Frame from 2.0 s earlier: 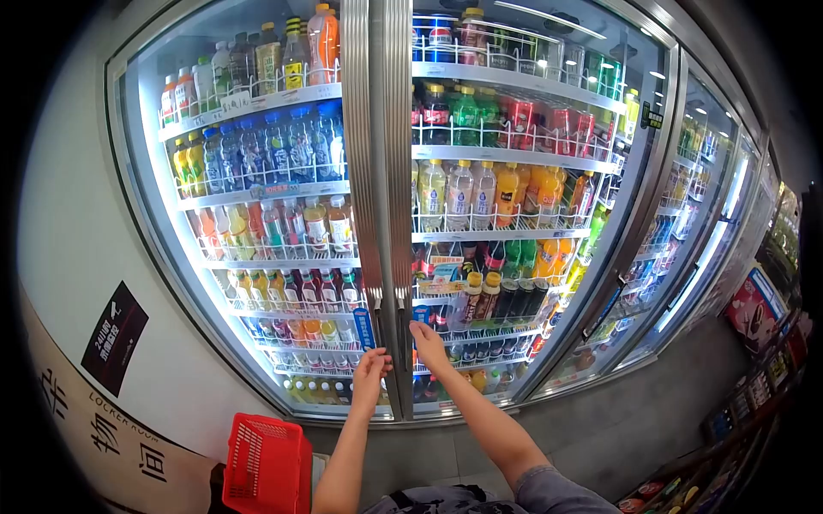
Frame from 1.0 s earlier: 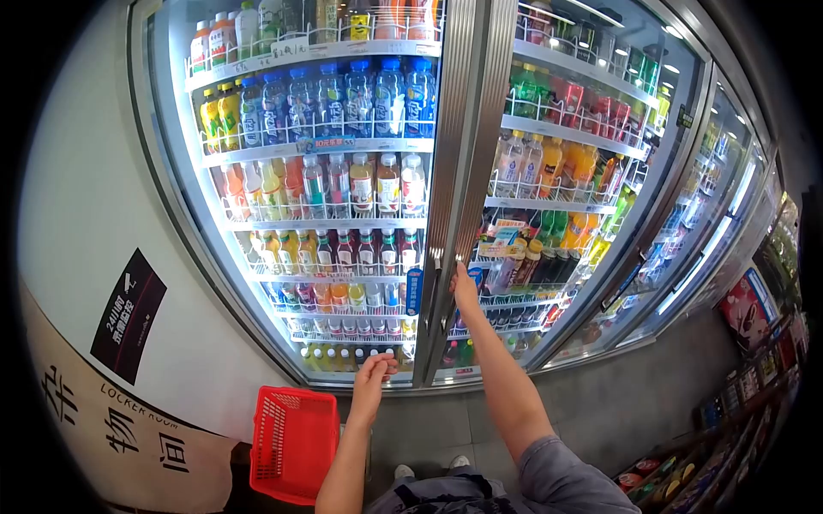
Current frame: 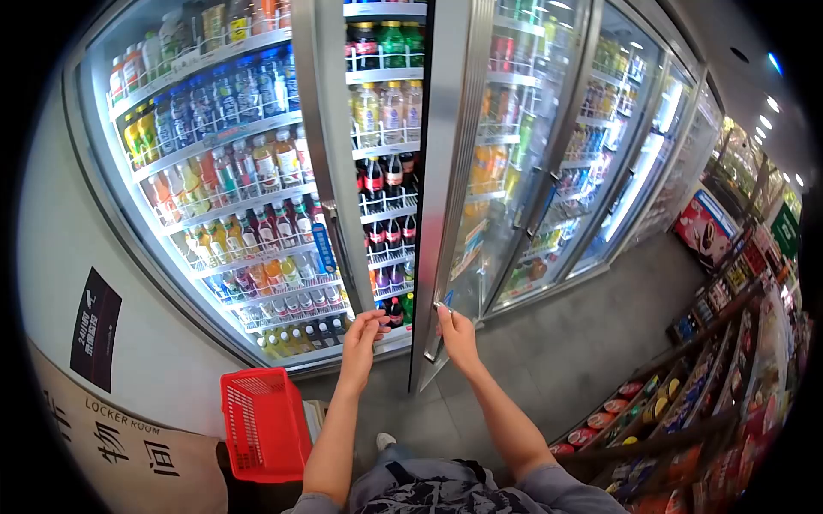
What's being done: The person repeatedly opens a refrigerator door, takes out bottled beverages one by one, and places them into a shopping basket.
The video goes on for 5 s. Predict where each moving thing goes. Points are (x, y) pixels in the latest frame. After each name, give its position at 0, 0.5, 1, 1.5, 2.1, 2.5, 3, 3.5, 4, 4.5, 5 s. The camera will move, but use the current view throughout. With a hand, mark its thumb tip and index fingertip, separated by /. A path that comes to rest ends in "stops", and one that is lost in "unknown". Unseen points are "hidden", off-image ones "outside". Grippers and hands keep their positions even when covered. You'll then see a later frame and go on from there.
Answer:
glass refrigerator door: (499, 173) (573, 232) (591, 133) stops
yellow-label soda water bottle: (368, 113) (368, 113) (368, 113) (368, 113) (368, 113) (368, 113) (368, 113) (372, 106) (387, 89) (411, 145) (441, 214)
left hand: (374, 322)/(383, 316) (472, 356)/(478, 350) (516, 332)/(521, 326) (440, 267)/(445, 263) (393, 157)/(396, 150) (378, 125)/(373, 120) (357, 97)/(362, 98) (360, 106)/(361, 110) (385, 105)/(372, 90) (404, 155)/(398, 142) (435, 228)/(428, 212)
right hand: (443, 308)/(440, 329) (566, 351)/(552, 362) (652, 366)/(660, 357) (502, 259)/(496, 258) (424, 161)/(419, 161) (403, 142)/(397, 141) (385, 98)/(381, 96) (383, 105)/(378, 104) (401, 101)/(398, 93) (411, 160)/(424, 136) (442, 228)/(455, 200)

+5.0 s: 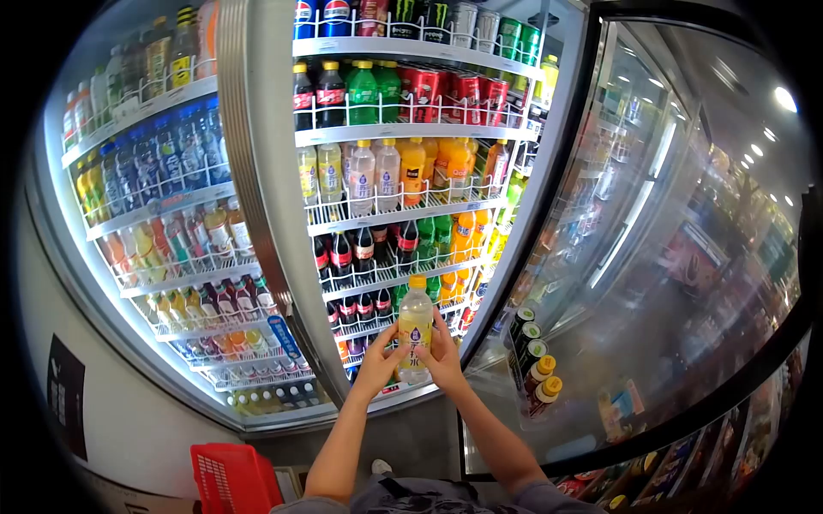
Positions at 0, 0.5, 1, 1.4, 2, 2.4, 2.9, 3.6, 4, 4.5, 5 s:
yellow-label soda water bottle: (415, 330) (331, 397) (234, 482) (226, 508) outside outside outside outside (254, 501) stops
left hand: (408, 346)/(400, 322) (332, 434)/(310, 406) (241, 513)/(222, 495) outside outside outside outside outside outside outside/(204, 509) (254, 433)/(256, 422)
right hand: (415, 350)/(433, 310) (344, 433)/(340, 385) (235, 506)/(215, 472) outside/(218, 509) outside outside outside outside (238, 510)/(235, 506) (218, 481)/(216, 478) (285, 383)/(279, 376)

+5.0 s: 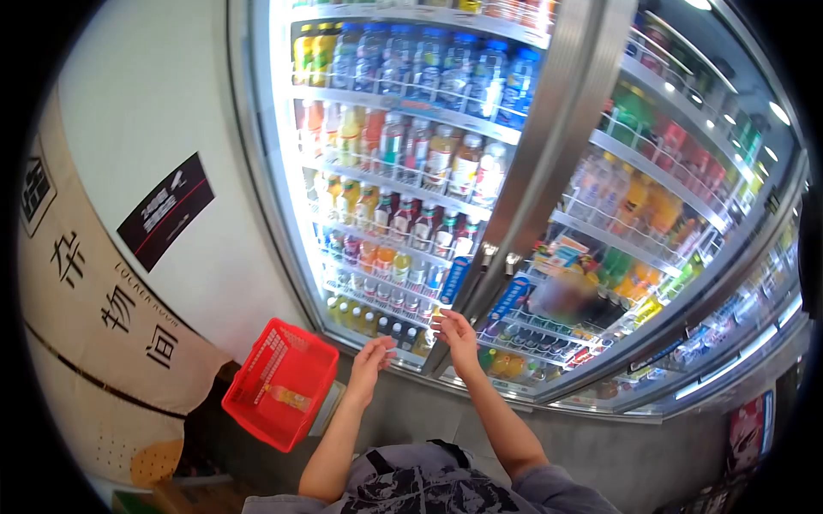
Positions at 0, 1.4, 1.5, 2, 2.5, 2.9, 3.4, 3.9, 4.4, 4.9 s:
glass refrigerator door: (630, 244) (626, 241) (625, 244) (633, 248) (641, 267) (649, 311) (666, 369) (694, 432) (741, 384) (741, 384)
left hand: (382, 348)/(388, 339) (415, 341)/(427, 339) (404, 342)/(415, 341) (417, 333)/(429, 333) (434, 349)/(447, 348) (461, 420)/(473, 414) (514, 486)/(526, 477) (555, 512)/(569, 496) (554, 493)/(565, 479) (544, 357)/(549, 349)
right hand: (445, 322)/(441, 312) (483, 270)/(498, 284) (483, 269)/(497, 284) (510, 291)/(494, 306) (515, 343)/(497, 355) (525, 419)/(510, 423) (562, 501)/(557, 494) outside outside (611, 387)/(605, 382)

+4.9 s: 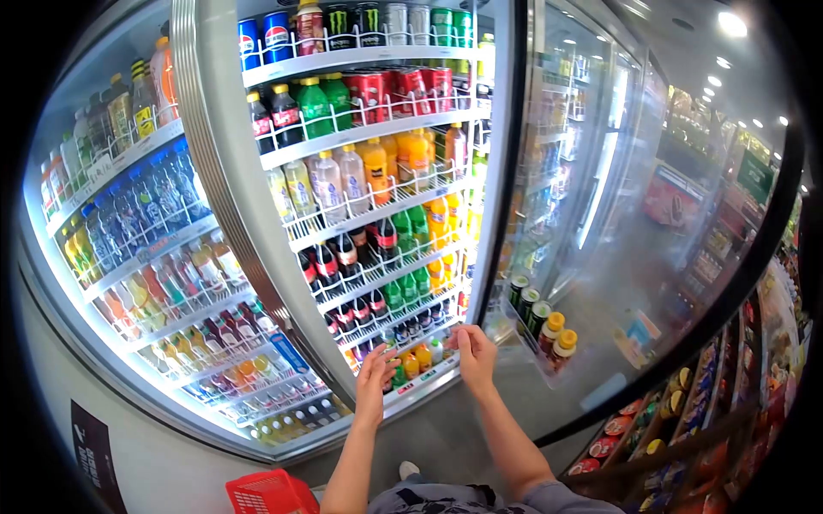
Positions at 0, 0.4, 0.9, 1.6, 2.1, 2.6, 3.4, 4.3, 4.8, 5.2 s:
pale pink soda water bottle: (328, 185) (328, 185) (328, 185) (330, 185) (346, 181) (366, 240) (391, 314) (244, 447) outside outside
left hand: (381, 360)/(384, 348) (342, 289)/(347, 278) (318, 212)/(325, 209) (310, 180)/(324, 181) (340, 189)/(326, 169) (353, 241)/(354, 230) (385, 337)/(373, 315) (242, 472)/(231, 459) outside outside
right hand: (461, 332)/(453, 331) (389, 264)/(383, 263) (357, 217)/(348, 217) (341, 173)/(338, 178) (362, 192)/(358, 185) (364, 255)/(378, 222) (401, 337)/(402, 296) (252, 468)/(229, 435) outside/(236, 513) outside

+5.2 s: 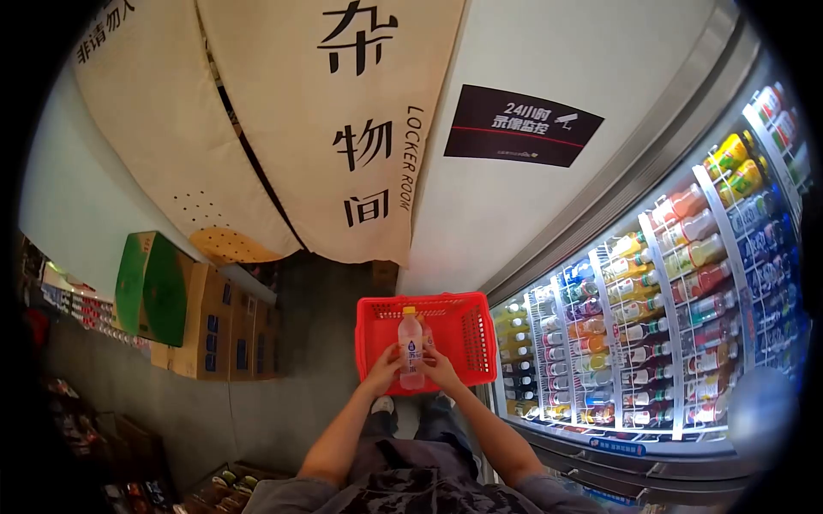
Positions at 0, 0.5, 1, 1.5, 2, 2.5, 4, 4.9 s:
left hand: (404, 357)/(401, 345) (402, 352)/(398, 344) (407, 355)/(399, 347) (418, 356)/(415, 341) (433, 351)/(438, 345) (557, 393)/(565, 389) (611, 469)/(614, 472) outside
right hand: (416, 362)/(421, 344) (406, 355)/(412, 341) (405, 358)/(414, 346) (422, 358)/(427, 351) (473, 364)/(476, 354) (583, 420)/(585, 408) (646, 478)/(649, 490) outside

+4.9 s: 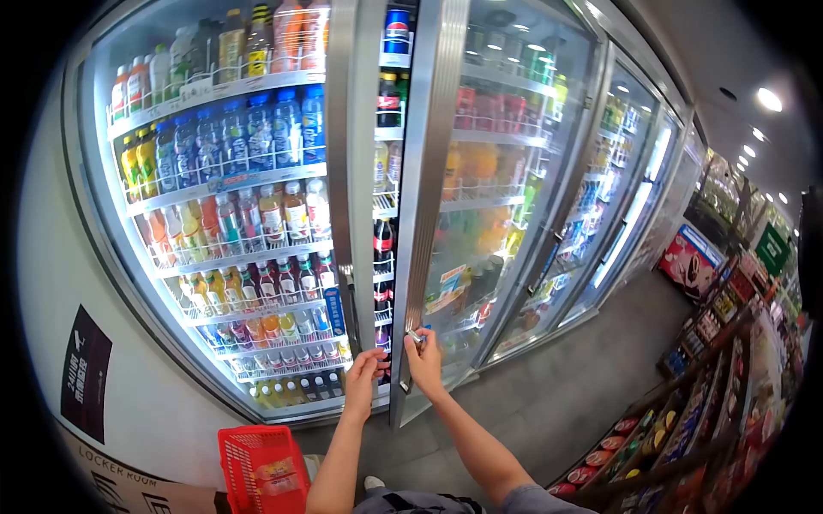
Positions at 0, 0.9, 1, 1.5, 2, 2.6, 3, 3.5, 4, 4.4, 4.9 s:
glass refrigerator door: (495, 216) (602, 288) (628, 239) stops
pale pink soda water bottle: hidden (428, 170) (428, 170) (428, 170) (428, 170) (428, 170) (428, 169) (439, 156) (451, 190) (467, 249) (465, 287)
left hand: (372, 358)/(381, 352) (521, 401)/(526, 392) (524, 396)/(530, 386) (476, 323)/(482, 316) (432, 234)/(438, 229) (415, 162)/(419, 160) (414, 158)/(419, 162) (430, 164)/(426, 153) (448, 193)/(440, 178) (462, 249)/(458, 243) (462, 302)/(456, 287)
right hand: (407, 338)/(417, 336) (605, 415)/(605, 415) (609, 426)/(619, 424) (517, 329)/(517, 326) (460, 241)/(457, 239) (454, 185)/(446, 181) (441, 165)/(434, 167) (445, 165)/(448, 156) (453, 204)/(465, 183) (460, 267)/(467, 258) (464, 309)/(465, 292)

